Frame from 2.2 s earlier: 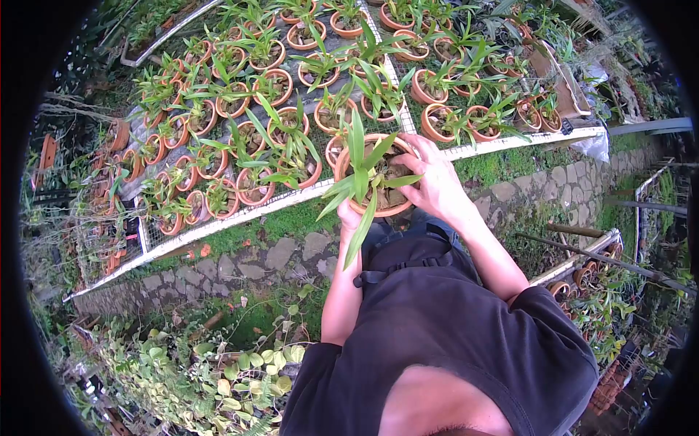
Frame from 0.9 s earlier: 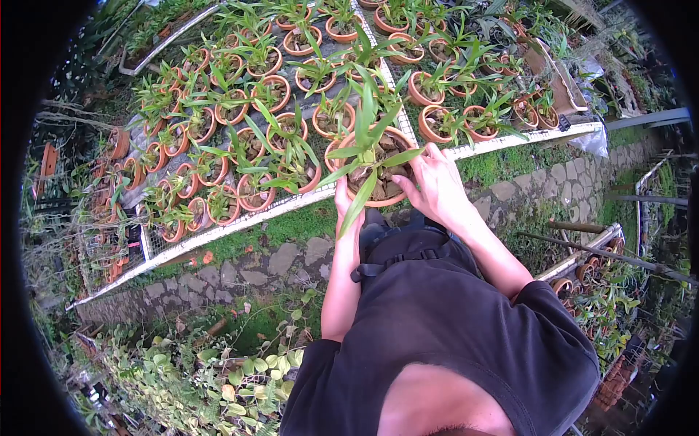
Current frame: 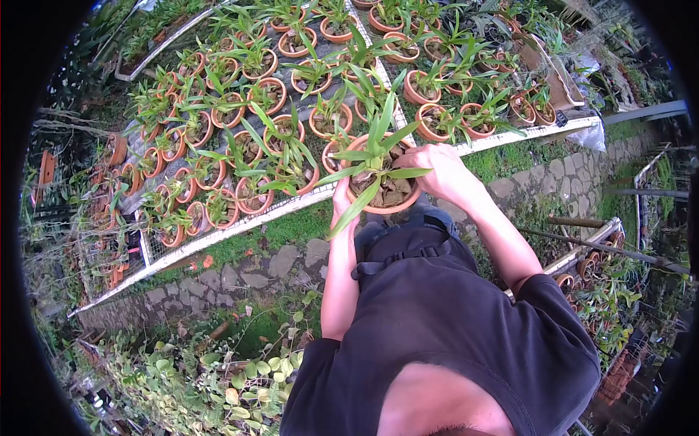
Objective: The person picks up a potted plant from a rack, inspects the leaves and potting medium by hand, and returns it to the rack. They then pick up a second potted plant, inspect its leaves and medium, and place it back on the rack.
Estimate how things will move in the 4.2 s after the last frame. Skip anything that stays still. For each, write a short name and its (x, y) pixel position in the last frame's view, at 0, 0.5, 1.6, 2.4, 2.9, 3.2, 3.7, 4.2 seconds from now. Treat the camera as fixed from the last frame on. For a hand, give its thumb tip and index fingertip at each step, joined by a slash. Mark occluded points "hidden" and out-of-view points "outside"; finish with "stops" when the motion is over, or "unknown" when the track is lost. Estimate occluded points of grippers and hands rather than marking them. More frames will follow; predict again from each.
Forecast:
terracotta pot with small orchid: (382, 174) (383, 181) (386, 189) (383, 180) (380, 180) (382, 185) (376, 184) (373, 188)
left hand: (343, 170)/(354, 157) (343, 174)/(355, 160) (351, 175)/(360, 160) (349, 168)/(362, 155) (343, 170)/(356, 155) (346, 174)/(357, 160) (335, 171)/(351, 158) (329, 178)/(344, 165)
right hand: (407, 172)/(400, 165) (407, 178)/(400, 172) (405, 190)/(402, 181) (406, 195)/(409, 179) (395, 210)/(402, 184) (401, 204)/(408, 181) (391, 206)/(398, 178) (395, 201)/(394, 184)

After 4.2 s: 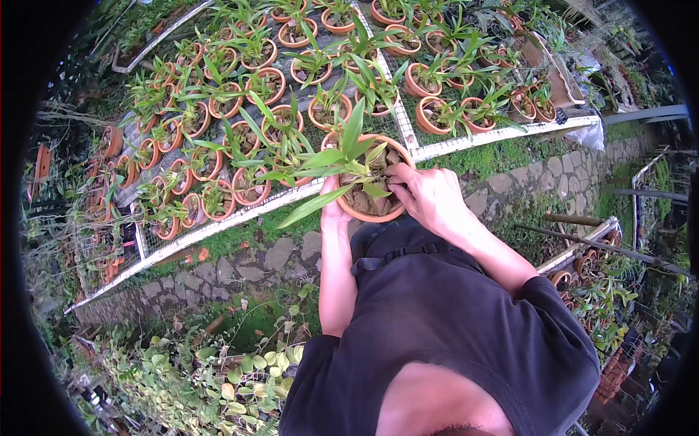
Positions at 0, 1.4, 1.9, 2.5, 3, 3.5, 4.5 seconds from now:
terracotta pot with small orchid: (375, 179) (360, 176) (362, 173) (386, 168) (416, 151) (402, 136) (402, 133)
left hand: (329, 167)/(345, 155) (320, 179)/(325, 154) (324, 177)/(327, 153) (352, 167)/(359, 149) (400, 153)/(403, 149) (383, 141)/(382, 138) (376, 109)/(379, 110)
right hand: (398, 192)/(397, 174) (390, 180)/(390, 172) (395, 176)/(392, 167) (481, 172)/(486, 170) (448, 152)/(445, 147) (421, 132)/(419, 134) (419, 142)/(421, 140)

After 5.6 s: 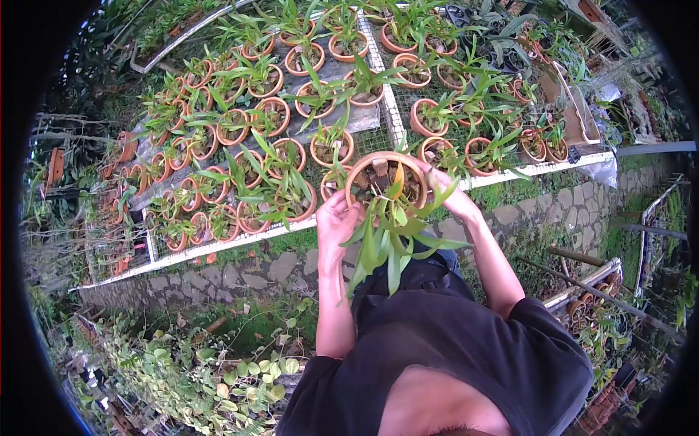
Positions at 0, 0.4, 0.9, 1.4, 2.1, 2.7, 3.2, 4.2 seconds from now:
terracotta pot with large long-leaved orchid: (386, 190) (374, 213) (371, 240) (345, 230) (336, 235) (333, 228) (345, 220) (324, 217)
left hand: (358, 205)/(356, 188) (338, 232)/(331, 208) (298, 244)/(337, 217) (309, 244)/(312, 222) (313, 252)/(303, 229) (314, 254)/(293, 228) (308, 264)/(310, 233) (285, 242)/(301, 212)
right hand: (426, 171)/(411, 158) (404, 201)/(394, 186) (394, 208)/(382, 206) (394, 214)/(388, 202) (365, 245)/(372, 224) (438, 220)/(451, 200) (380, 222)/(372, 210) (364, 249)/(370, 236)

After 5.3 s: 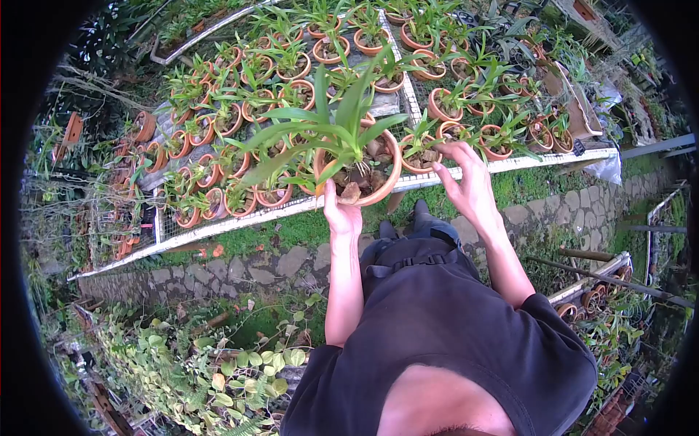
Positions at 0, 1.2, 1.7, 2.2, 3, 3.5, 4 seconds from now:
terracotta pot with large long-leaved orchid: (357, 162) (373, 172) (379, 172) (382, 176) (372, 175) stops
left hand: (323, 179)/(324, 161) (350, 181)/(336, 161) (349, 181)/(338, 164) (363, 185)/(345, 164) (344, 187)/(336, 170) (352, 191)/(340, 168) (347, 191)/(332, 170)
right hand: (438, 165)/(439, 149) (409, 172)/(407, 163) (426, 181)/(424, 171) (414, 181)/(413, 167) (456, 178)/(459, 172) (410, 200)/(414, 184) (413, 185)/(420, 183)

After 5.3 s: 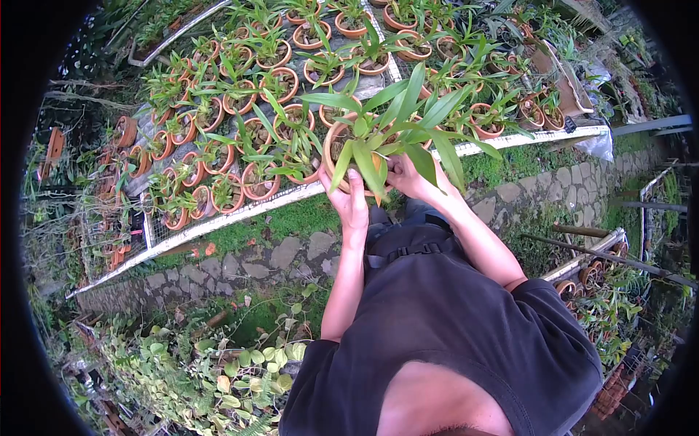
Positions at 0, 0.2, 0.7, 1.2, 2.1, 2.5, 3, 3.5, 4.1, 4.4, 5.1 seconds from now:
terracotta pot with large long-leaved orchid: (364, 154) (360, 154) (366, 149) (390, 156) (378, 146) (373, 146) (377, 146) (381, 153) stops
left hand: (353, 172)/(332, 154) (341, 171)/(319, 154) (358, 171)/(332, 152) (332, 159)/(351, 136) (359, 154)/(349, 142) (365, 161)/(337, 143) (371, 163)/(341, 144) (365, 163)/(348, 146) (364, 165)/(350, 146) (370, 167)/(342, 147) (365, 166)/(351, 147)
right hand: (391, 175)/(390, 162) (402, 172)/(403, 166) (411, 160)/(405, 136) (417, 127)/(407, 130) (413, 167)/(402, 160) (417, 169)/(411, 160) (412, 169)/(400, 156) (405, 179)/(398, 167) (398, 186)/(399, 182) (393, 191)/(394, 186) (406, 181)/(408, 173)

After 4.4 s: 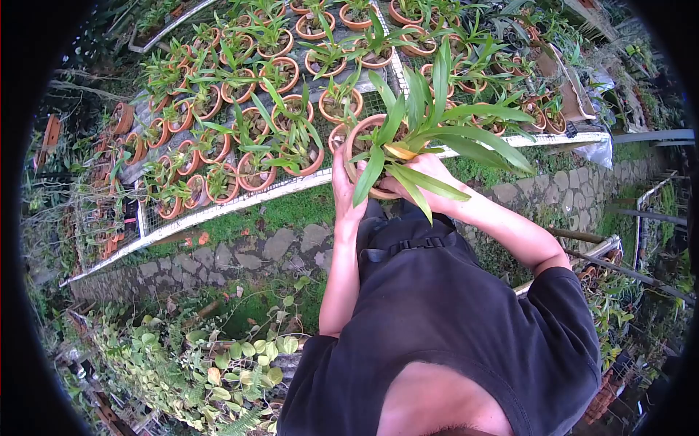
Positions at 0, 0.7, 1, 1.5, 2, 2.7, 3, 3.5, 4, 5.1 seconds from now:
terracotta pot with large long-leaved orchid: (386, 156) (381, 154) (382, 154) (376, 154) (378, 154) (376, 152) (379, 152) (387, 162) (381, 175) (406, 72)
left hand: (369, 163)/(341, 141) (364, 161)/(351, 141) (368, 160)/(352, 140) (362, 160)/(349, 140) (363, 162)/(349, 142) (359, 165)/(330, 139) (366, 171)/(344, 142) (352, 164)/(351, 148) (354, 181)/(349, 167) (366, 128)/(364, 128)
right hand: (392, 188)/(393, 183) (406, 179)/(408, 171) (403, 187)/(398, 176) (402, 185)/(392, 168) (403, 183)/(393, 168) (482, 186)/(485, 181) (467, 174)/(471, 165) (443, 158)/(443, 164) (425, 154)/(411, 155) (434, 70)/(428, 61)

